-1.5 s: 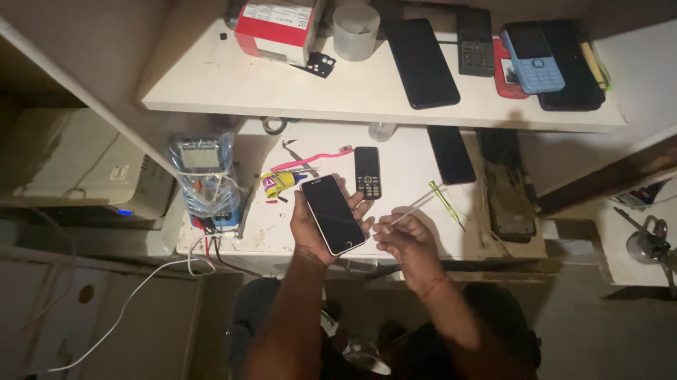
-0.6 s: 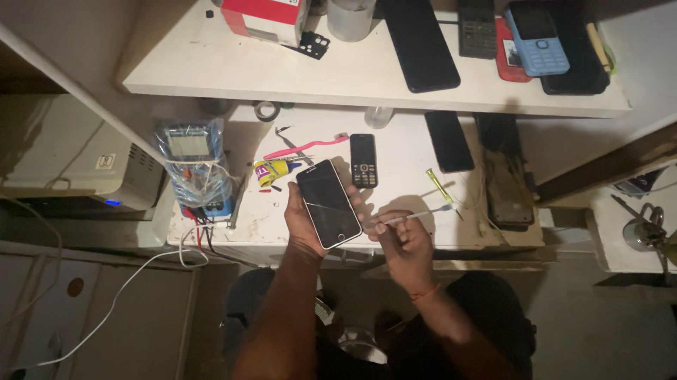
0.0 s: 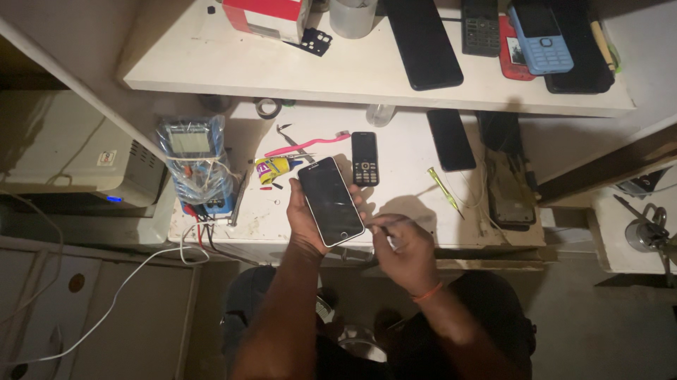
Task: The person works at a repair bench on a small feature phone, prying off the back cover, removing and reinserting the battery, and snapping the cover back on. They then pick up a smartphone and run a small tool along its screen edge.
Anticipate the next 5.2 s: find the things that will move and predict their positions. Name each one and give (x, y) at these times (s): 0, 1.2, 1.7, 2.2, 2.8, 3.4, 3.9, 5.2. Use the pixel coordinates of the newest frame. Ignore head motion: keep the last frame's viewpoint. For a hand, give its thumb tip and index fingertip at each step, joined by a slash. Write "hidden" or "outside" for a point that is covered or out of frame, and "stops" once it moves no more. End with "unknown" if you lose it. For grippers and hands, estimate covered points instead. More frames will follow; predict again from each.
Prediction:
white-edged smartphone with black screen: (331, 202) (331, 202) (333, 199) (368, 191) (364, 205) stops
thin metal pry tool: (398, 222) (418, 215) (395, 205) (442, 182) (415, 154) (426, 184) (423, 178) (408, 174)
left hand: (287, 177)/(338, 169) (283, 178)/(344, 172) (297, 175)/(346, 166) (283, 183)/(353, 170) (347, 192)/(378, 192) (357, 199)/(372, 182) (343, 180)/(377, 188) (341, 178)/(380, 186)
right hand: (375, 228)/(374, 225) (384, 219)/(385, 213) (370, 224)/(363, 225) (408, 189)/(411, 189) (394, 160)/(398, 167) (405, 178)/(408, 168) (403, 173)/(401, 168) (396, 169)/(396, 170)

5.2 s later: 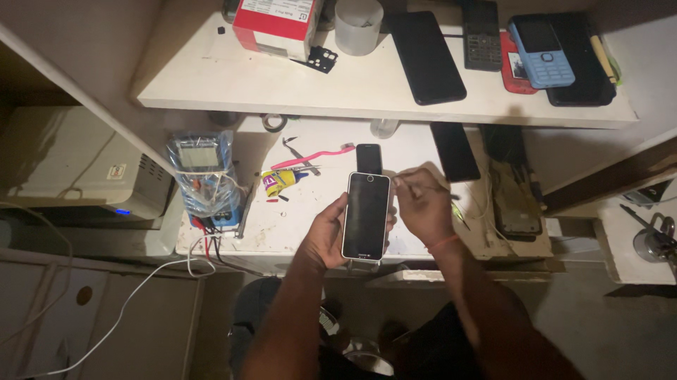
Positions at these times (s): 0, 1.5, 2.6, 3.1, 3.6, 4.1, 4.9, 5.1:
thin metal pry tool: (411, 186) (416, 193) (423, 191) (423, 201) (424, 193) (424, 199) (423, 206) (420, 210)
left hand: (345, 191)/(384, 199) (334, 186)/(381, 196) (335, 187)/(380, 196) (335, 186)/(381, 200) (335, 185)/(379, 200) (333, 186)/(375, 199) stops
right hand: (399, 182)/(400, 182) (391, 188)/(391, 191) (396, 193)/(396, 192) (389, 198)/(388, 200) (395, 198)/(393, 196) (393, 199)/(393, 201) (391, 207)/(384, 207) (391, 208)/(392, 211)

